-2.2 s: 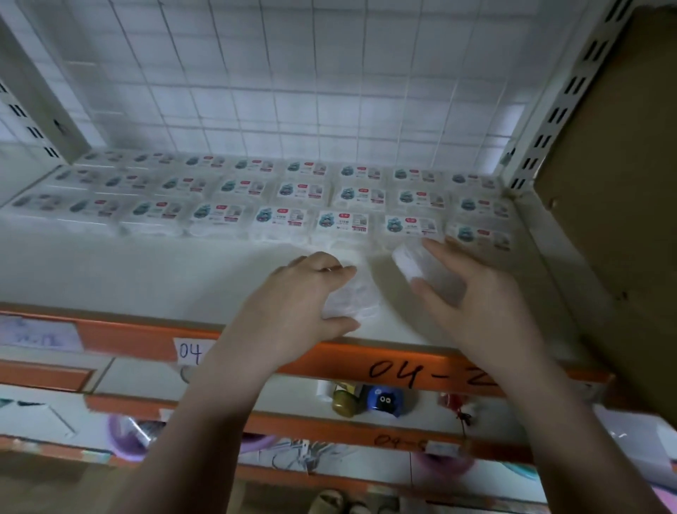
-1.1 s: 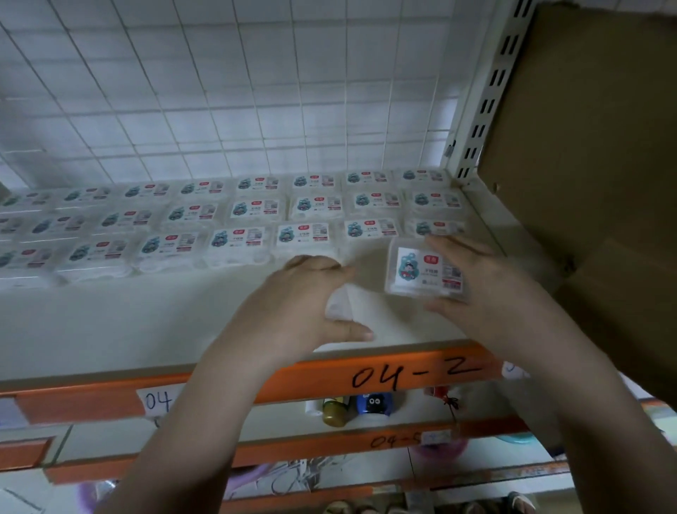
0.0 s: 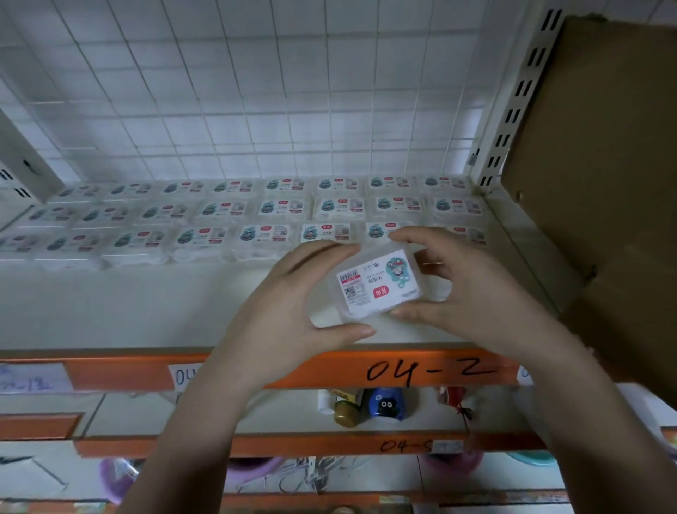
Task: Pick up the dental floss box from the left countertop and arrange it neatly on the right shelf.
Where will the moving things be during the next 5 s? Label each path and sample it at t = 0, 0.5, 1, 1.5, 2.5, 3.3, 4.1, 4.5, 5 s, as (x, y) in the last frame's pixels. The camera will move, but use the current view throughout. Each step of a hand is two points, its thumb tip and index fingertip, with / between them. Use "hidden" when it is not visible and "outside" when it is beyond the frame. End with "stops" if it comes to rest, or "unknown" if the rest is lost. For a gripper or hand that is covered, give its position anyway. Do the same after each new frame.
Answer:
clear plastic dental floss box: (451, 271) (451, 271) (451, 271) (468, 270) hidden hidden hidden hidden hidden
clear plastic dental floss box: (376, 282) (364, 247) (364, 276) (389, 269) hidden hidden hidden hidden hidden
left hand: (377, 324)/(364, 244) (368, 261)/(350, 244) (372, 300)/(337, 241) (393, 282)/(355, 260) outside outside outside outside outside
right hand: (385, 316)/(378, 231) (392, 259)/(389, 222) (416, 275)/(419, 236) (450, 279)/(449, 242) outside outside outside outside outside

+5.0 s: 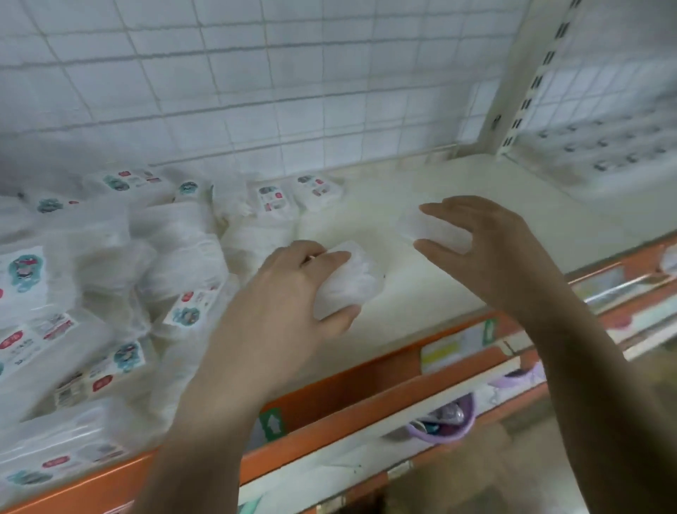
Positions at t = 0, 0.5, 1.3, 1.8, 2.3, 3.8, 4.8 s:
clear plastic dental floss box: (436, 230) outside outside outside outside outside outside
clear plastic dental floss box: (347, 280) outside outside outside outside outside outside
left hand: (357, 304)/(348, 251) (670, 324)/(673, 272) outside outside outside outside outside
right hand: (416, 242)/(418, 203) outside outside outside outside outside outside

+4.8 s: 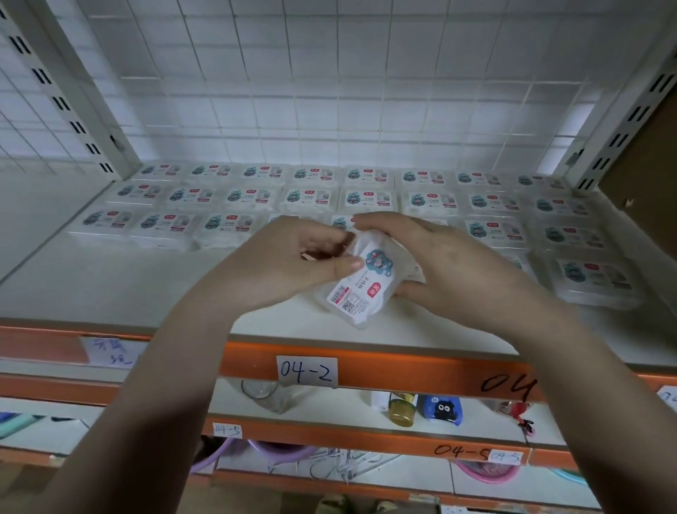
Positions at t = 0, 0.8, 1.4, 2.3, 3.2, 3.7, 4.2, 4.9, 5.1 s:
clear plastic dental floss box: (365, 278) (308, 261) (345, 278) (378, 264) stops
left hand: (367, 261)/(375, 242) (333, 297)/(315, 222) (353, 281)/(324, 248) outside outside outside outside outside outside
right hand: (380, 284)/(349, 214) (357, 298)/(368, 212) (432, 334)/(432, 329) (162, 316)/(180, 314) outside outside outside outside outside

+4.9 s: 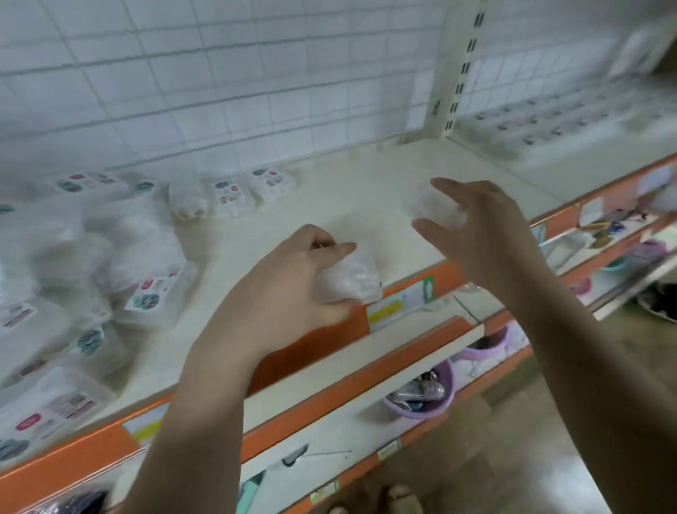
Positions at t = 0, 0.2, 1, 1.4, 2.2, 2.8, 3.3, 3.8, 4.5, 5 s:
clear plastic dental floss box: (436, 207) (570, 218) outside outside (670, 87) outside outside outside outside outside
clear plastic dental floss box: (349, 278) (472, 270) outside (671, 128) (648, 138) outside outside outside outside outside
left hand: (363, 306)/(363, 246) (483, 294)/(491, 242) outside (672, 143)/(655, 113) (653, 149)/(623, 128) (671, 89)/(667, 80) outside outside/(636, 102) outside outside
right hand: (414, 218)/(429, 172) (544, 219)/(571, 174) outside outside (663, 91)/(643, 81) outside/(671, 82) outside (671, 118)/(656, 84) outside/(662, 87) outside

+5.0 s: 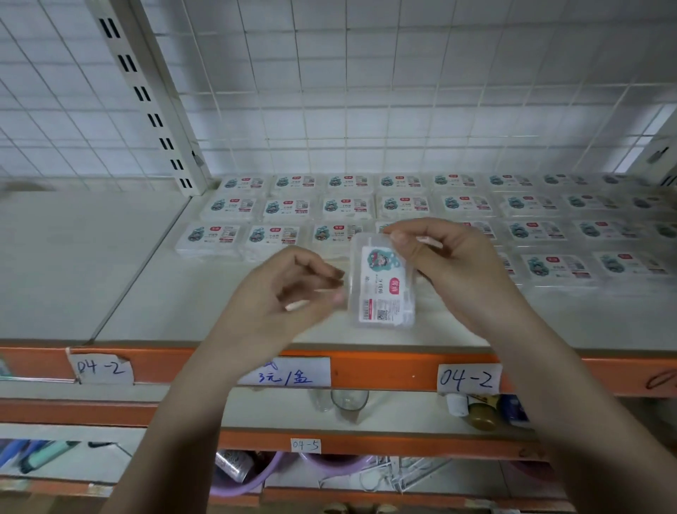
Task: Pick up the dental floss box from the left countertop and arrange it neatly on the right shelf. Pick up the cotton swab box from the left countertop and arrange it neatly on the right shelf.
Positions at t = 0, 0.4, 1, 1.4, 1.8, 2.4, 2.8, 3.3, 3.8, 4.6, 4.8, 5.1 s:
clear plastic dental floss box: (383, 281) (358, 276) (323, 278) (335, 273) (338, 270) (423, 270) stops
left hand: (353, 309)/(335, 280) (339, 244)/(349, 240) (295, 263)/(283, 248) (339, 288)/(300, 281) (341, 290)/(303, 276) (100, 327)/(100, 293) outside outside outside outside outside outside
right hand: (388, 242)/(382, 231) (348, 227)/(353, 221) (423, 340)/(431, 321) (427, 342)/(426, 319) (429, 341)/(428, 321) (290, 293)/(302, 295) outside outside outside outside outside outside

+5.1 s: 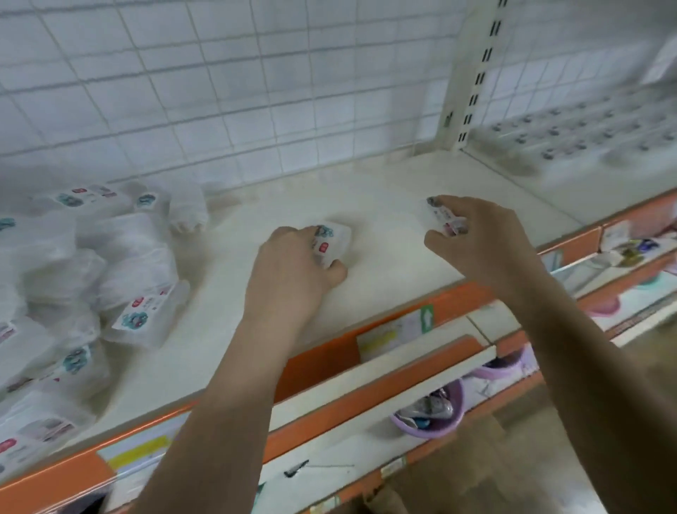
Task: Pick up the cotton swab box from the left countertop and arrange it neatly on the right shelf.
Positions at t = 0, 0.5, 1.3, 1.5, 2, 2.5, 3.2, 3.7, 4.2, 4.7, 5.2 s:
clear plastic dental floss box: (444, 216) outside outside (666, 130) (645, 134) (675, 137) (632, 159) (640, 159) stops
clear plastic dental floss box: (329, 244) (611, 231) (615, 161) (608, 152) (621, 172) (651, 177) (636, 168) outside (614, 162) (595, 172) (594, 172)
left hand: (340, 257)/(325, 235) (627, 248)/(601, 229) (616, 173)/(594, 145) (612, 164)/(586, 140) (634, 179)/(590, 170) (656, 132)/(659, 118) (616, 161)/(593, 142) (637, 121)/(621, 135) (606, 184)/(573, 146) (594, 183)/(562, 161) (597, 191)/(564, 167)
right hand: (429, 231)/(425, 197) outside outside (655, 144)/(653, 107) (644, 159)/(632, 114) (674, 159)/(668, 107) (643, 166)/(611, 143) (660, 132)/(666, 126) (650, 141)/(623, 140) outside/(648, 178) (675, 175)/(650, 185)

